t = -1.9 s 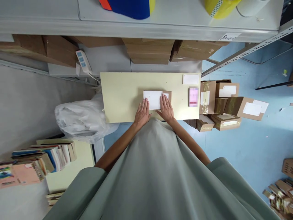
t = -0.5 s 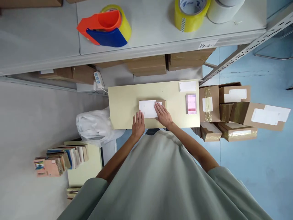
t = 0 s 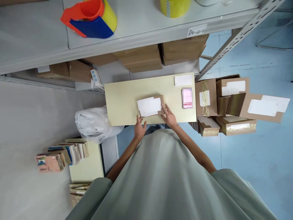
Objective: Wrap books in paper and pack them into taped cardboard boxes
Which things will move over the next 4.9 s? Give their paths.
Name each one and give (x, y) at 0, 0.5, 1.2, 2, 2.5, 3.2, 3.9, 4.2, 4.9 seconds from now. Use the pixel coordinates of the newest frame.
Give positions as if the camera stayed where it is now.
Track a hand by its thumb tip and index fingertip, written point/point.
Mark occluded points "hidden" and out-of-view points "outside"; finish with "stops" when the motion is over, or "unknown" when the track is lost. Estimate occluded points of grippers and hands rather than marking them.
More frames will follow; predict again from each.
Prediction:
small taped cardboard box: (151, 106) (159, 124) (174, 145) (241, 144) (238, 142) (231, 135) (251, 126) (247, 122) (247, 122)
left hand: (146, 121)/(137, 114) (147, 125)/(145, 122) (163, 146)/(162, 143) (226, 142)/(222, 140) (227, 141)/(220, 140) (220, 132)/(214, 130) (237, 126)/(233, 124) (236, 121)/(229, 119) (231, 131)/(230, 128)
right hand: (162, 114)/(162, 103) (172, 119)/(171, 117) (188, 148)/(186, 143) (266, 148)/(251, 147) (256, 143)/(246, 143) (249, 138)/(248, 143) (271, 128)/(265, 128) (269, 123)/(260, 121) (281, 130)/(273, 126)

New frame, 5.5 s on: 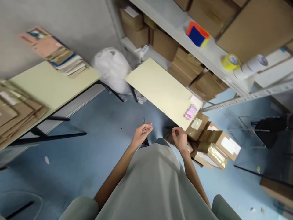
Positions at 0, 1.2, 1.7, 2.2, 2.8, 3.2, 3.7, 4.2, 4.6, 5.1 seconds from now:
small pink book with tree cover: (46, 46) (46, 46) (46, 46) (46, 46) (6, 28) outside (104, 31) (116, 38) (116, 39) (119, 40)
left hand: (152, 128)/(151, 128) (57, 62)/(65, 73) (37, 49)/(29, 43) (36, 40)/(31, 36) (11, 28)/(18, 29) outside/(37, 17) (95, 23)/(103, 36) (108, 35)/(109, 42) (105, 34)/(110, 44) (110, 36)/(112, 43)
right hand: (174, 130)/(172, 130) (91, 53)/(95, 58) (65, 41)/(73, 48) (49, 37)/(58, 43) (52, 36)/(59, 42) (61, 24)/(67, 33) (112, 32)/(115, 42) (127, 36)/(124, 46) (125, 37)/(126, 41) (127, 38)/(129, 42)

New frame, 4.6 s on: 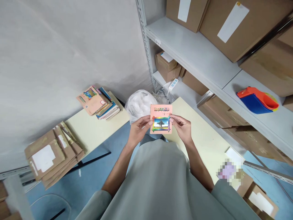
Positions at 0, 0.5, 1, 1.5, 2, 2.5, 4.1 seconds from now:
small pink book with tree cover: (161, 119) (163, 121) (166, 122) (169, 118) (167, 121) (174, 123) (171, 127)
left hand: (152, 121)/(152, 117) (156, 122)/(155, 117) (152, 122)/(156, 127) (159, 125)/(158, 120) (156, 119)/(159, 119) (173, 133)/(176, 131) unknown
right hand: (170, 119)/(169, 116) (173, 121)/(172, 116) (182, 122)/(175, 123) (177, 124)/(177, 118) (178, 122)/(175, 121) unknown

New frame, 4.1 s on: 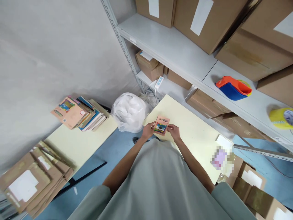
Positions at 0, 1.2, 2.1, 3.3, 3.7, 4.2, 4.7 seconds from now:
small pink book with tree cover: (161, 126) (167, 106) stops
thin white wrapping sheet: hidden hidden (102, 106) (112, 93) (119, 92) (150, 104) (171, 125)
right hand: (165, 124)/(167, 126) (150, 115)/(152, 117) (105, 106)/(103, 103) (110, 104)/(119, 101) (139, 93)/(143, 94) (163, 108)/(165, 117) (183, 119)/(186, 125)

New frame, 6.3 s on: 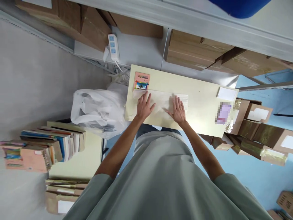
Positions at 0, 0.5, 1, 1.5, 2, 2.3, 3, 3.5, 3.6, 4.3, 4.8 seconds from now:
small pink book with tree cover: (141, 82) (141, 79) (140, 76) (174, 108) (170, 107) (169, 106) (169, 106) (169, 106) (169, 106) (169, 105) (161, 108)
thin white wrapping sheet: (159, 106) (159, 105) (159, 105) (159, 105) (159, 105) (160, 105) (158, 104) (157, 104) (157, 104) (158, 103) (153, 106)
right hand: (166, 110)/(174, 99) (162, 108)/(169, 99) (164, 108)/(169, 98) (180, 111)/(176, 114) (179, 111)/(178, 113) (184, 110)/(186, 110) (172, 111)/(173, 106) (175, 106)/(172, 102) (176, 104)/(172, 99) (176, 105)/(169, 102) (164, 99)/(163, 95)

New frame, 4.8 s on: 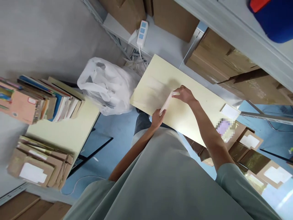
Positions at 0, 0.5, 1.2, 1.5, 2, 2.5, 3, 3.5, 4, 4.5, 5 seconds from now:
small pink book with tree cover: (167, 103) (163, 101) (158, 106) (158, 105) (155, 92) (156, 93) (155, 74) (155, 78) stops
thin white wrapping sheet: (160, 99) (158, 99) (157, 102) (157, 104) (155, 92) (156, 92) (155, 74) (155, 78) stops
left hand: (165, 109)/(164, 113) (158, 109)/(153, 103) (153, 115)/(157, 104) (153, 112)/(155, 103) (146, 99)/(144, 97) (147, 102)/(150, 93) (153, 95)/(153, 86) (139, 108)/(141, 103) (98, 141)/(102, 135) (54, 166)/(45, 162) (50, 175)/(38, 169)
right hand: (172, 97)/(172, 93) (166, 92)/(167, 90) (162, 112)/(161, 101) (162, 110)/(162, 102) (166, 90)/(168, 92) (160, 102)/(166, 92) (158, 79)/(159, 76) (160, 99)/(160, 98) (131, 110)/(134, 108) (79, 141)/(86, 135) (42, 162)/(58, 151)

